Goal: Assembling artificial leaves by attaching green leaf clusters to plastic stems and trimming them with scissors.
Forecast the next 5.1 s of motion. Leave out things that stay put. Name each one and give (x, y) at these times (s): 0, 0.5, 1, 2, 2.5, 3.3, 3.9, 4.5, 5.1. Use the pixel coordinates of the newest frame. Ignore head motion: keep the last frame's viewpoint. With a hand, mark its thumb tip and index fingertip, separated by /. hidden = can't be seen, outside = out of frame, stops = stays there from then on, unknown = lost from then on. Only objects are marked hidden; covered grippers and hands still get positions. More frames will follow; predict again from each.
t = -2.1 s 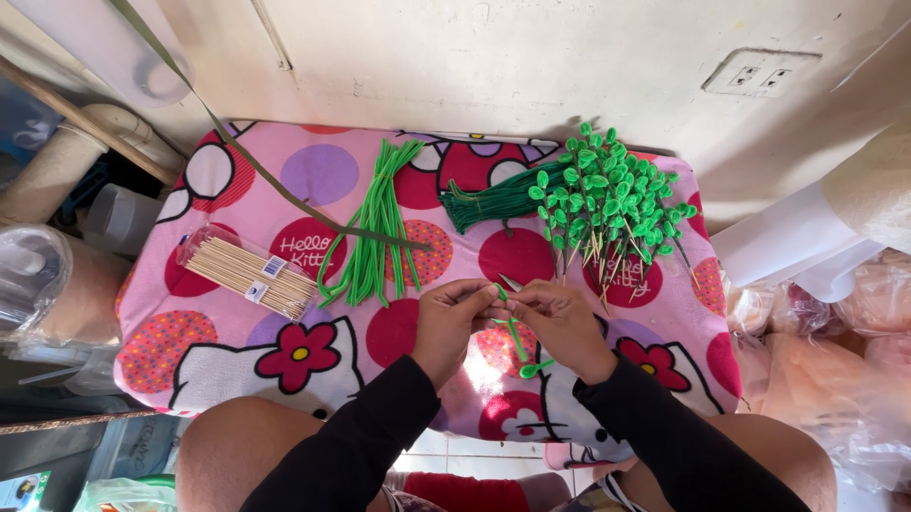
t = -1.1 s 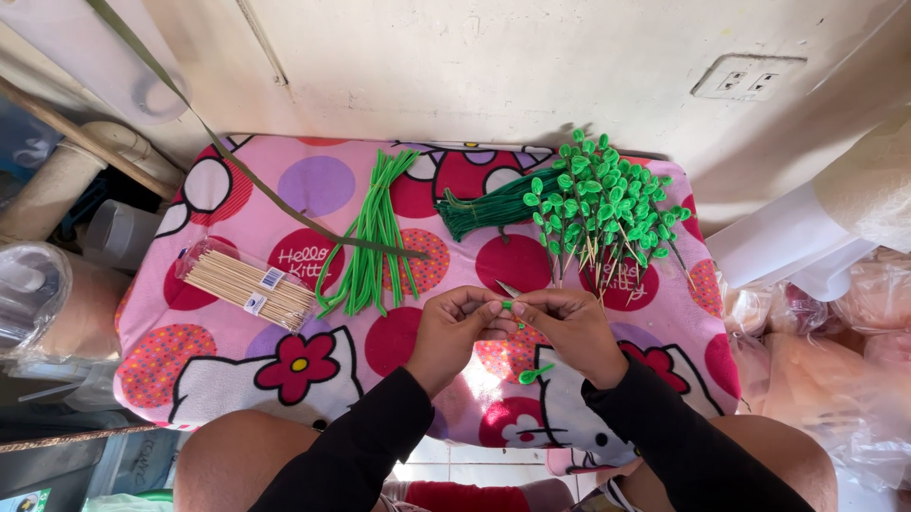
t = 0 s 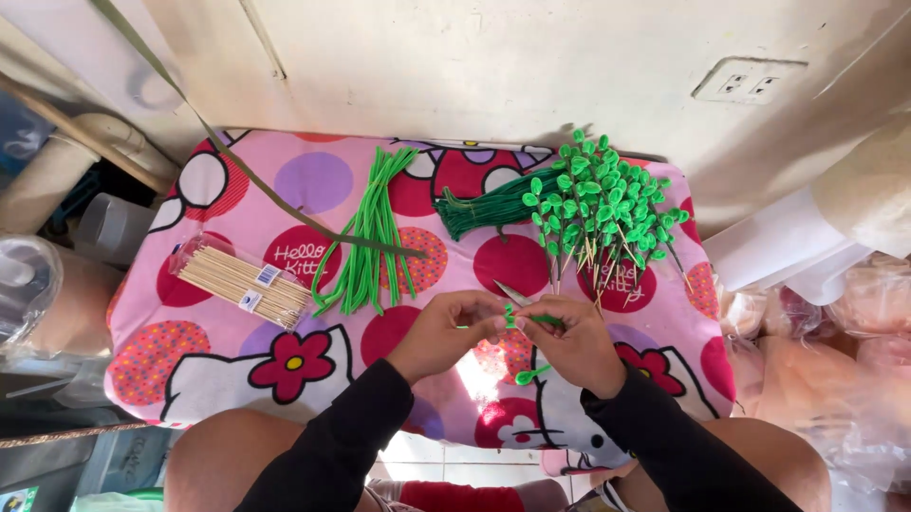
left hand: (503, 323)/(507, 310) (497, 318)/(499, 311) (499, 321)/(501, 321) (504, 328)/(510, 324) (513, 319)/(514, 310) (507, 339)/(509, 331) (492, 345)/(496, 341) (515, 324)/(519, 301) (497, 326)/(493, 330)
right hand: (522, 322)/(514, 323) (523, 324)/(513, 316) (528, 315)/(517, 315) (516, 329)/(518, 335) (513, 319)/(515, 315) (511, 325)/(508, 327) (510, 333)/(514, 337) (516, 316)/(510, 314) (504, 324)/(498, 325)

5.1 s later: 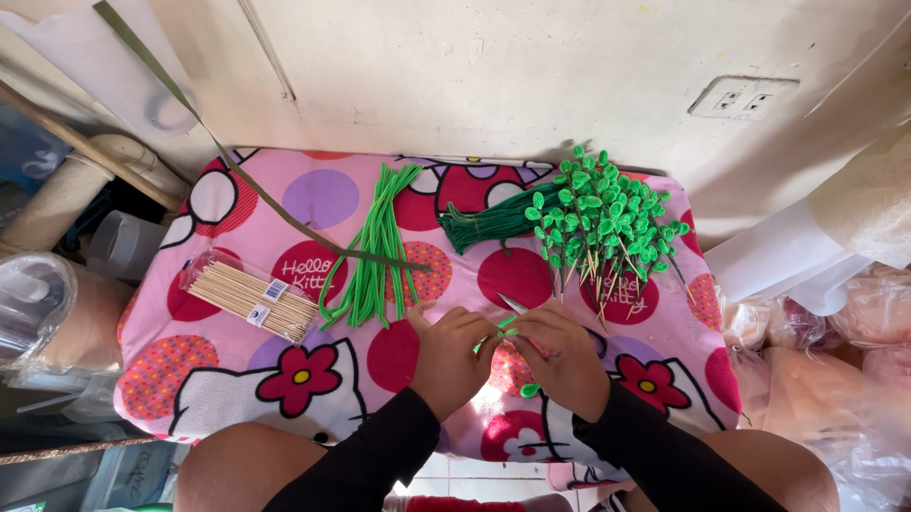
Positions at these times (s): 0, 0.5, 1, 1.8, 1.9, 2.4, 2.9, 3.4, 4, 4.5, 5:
short green pipe cleaner: (504, 333) (508, 319) (505, 322) (506, 335) (506, 337) (499, 342) (495, 336) (513, 325) (498, 341) (506, 350) (532, 389)
left hand: (501, 337)/(497, 341) (487, 310)/(498, 320) (506, 329)/(504, 326) (507, 362)/(511, 361) (505, 360)/(509, 358) (499, 352)/(504, 349) (491, 340)/(500, 332) (500, 341)/(509, 332) (502, 348)/(502, 346) (500, 355)/(500, 354) (468, 359)/(459, 359)
right hand: (507, 335)/(502, 336) (516, 312)/(515, 322) (494, 322)/(498, 330) (514, 340)/(508, 340) (515, 341)/(512, 322) (511, 349)/(507, 351) (514, 346)/(508, 338) (511, 342)/(515, 348) (517, 341)/(508, 341) (526, 354)/(536, 363) (517, 342)/(513, 321)

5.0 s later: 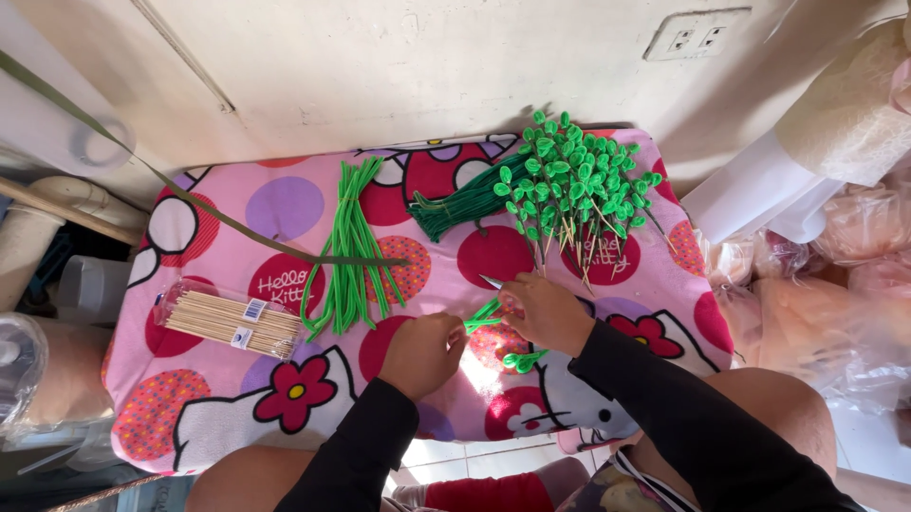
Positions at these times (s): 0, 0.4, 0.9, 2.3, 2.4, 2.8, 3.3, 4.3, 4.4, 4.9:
short green pipe cleaner: hidden (478, 314) (497, 365) (490, 311) (491, 311) (493, 307) (490, 306) (489, 311) stops
left hand: (460, 343)/(452, 344) (456, 314)/(462, 301) (503, 345)/(504, 334) (489, 312)/(490, 308) (489, 310)/(490, 307) (478, 304)/(480, 296) (478, 304)/(481, 300) stops
right hand: (507, 317)/(500, 297) (507, 313)/(497, 308) (501, 328)/(493, 320) (501, 319)/(505, 319) (503, 318)/(508, 318) (495, 312)/(492, 316) (500, 315)/(490, 304) (497, 318)/(492, 319) (489, 316)/(488, 318) (514, 317)/(506, 316)

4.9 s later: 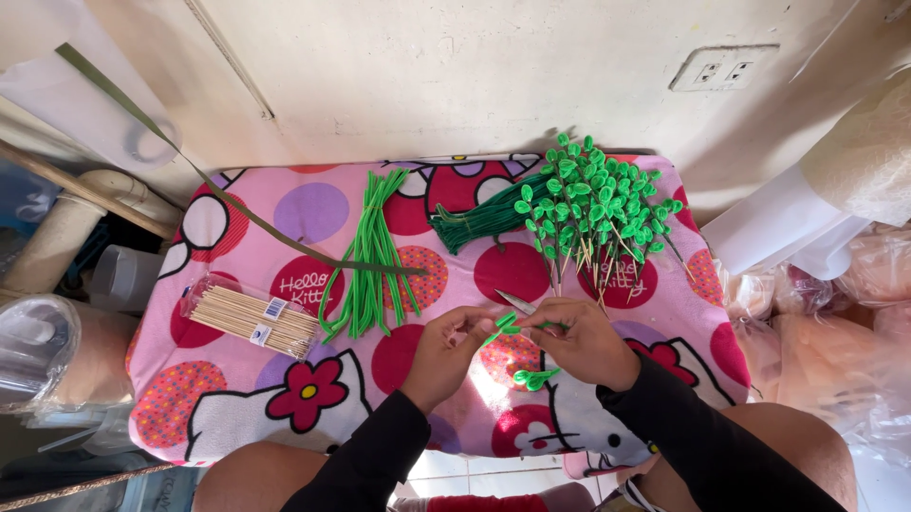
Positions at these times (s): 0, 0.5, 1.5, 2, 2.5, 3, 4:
short green pipe cleaner: (505, 330) (502, 343) (518, 321) (498, 325) (501, 321) (506, 346) (523, 327)
left hand: (495, 321)/(499, 317) (495, 345)/(500, 343) (503, 354)/(506, 350) (505, 343)/(508, 339) (506, 344)/(509, 344) (500, 344)/(503, 346) (515, 350)/(514, 347)
right hand: (528, 333)/(520, 332) (514, 341)/(510, 342) (520, 344)/(511, 337) (511, 349)/(501, 334) (515, 340)/(509, 336) (510, 352)/(509, 343) (516, 348)/(516, 347)

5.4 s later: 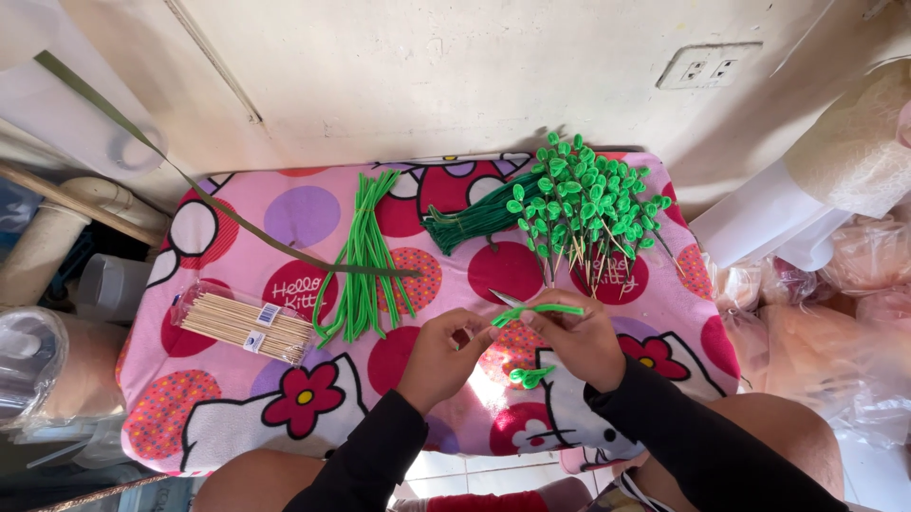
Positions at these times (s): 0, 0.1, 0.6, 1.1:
short green pipe cleaner: (528, 309) (531, 306) (510, 324) (511, 325)
left hand: (497, 330)/(495, 332) (505, 328)/(500, 310) (511, 336)/(510, 314) (507, 337)/(504, 326)
right hand: (519, 316)/(517, 316) (525, 310)/(522, 310) (511, 335)/(508, 327) (505, 335)/(505, 328)

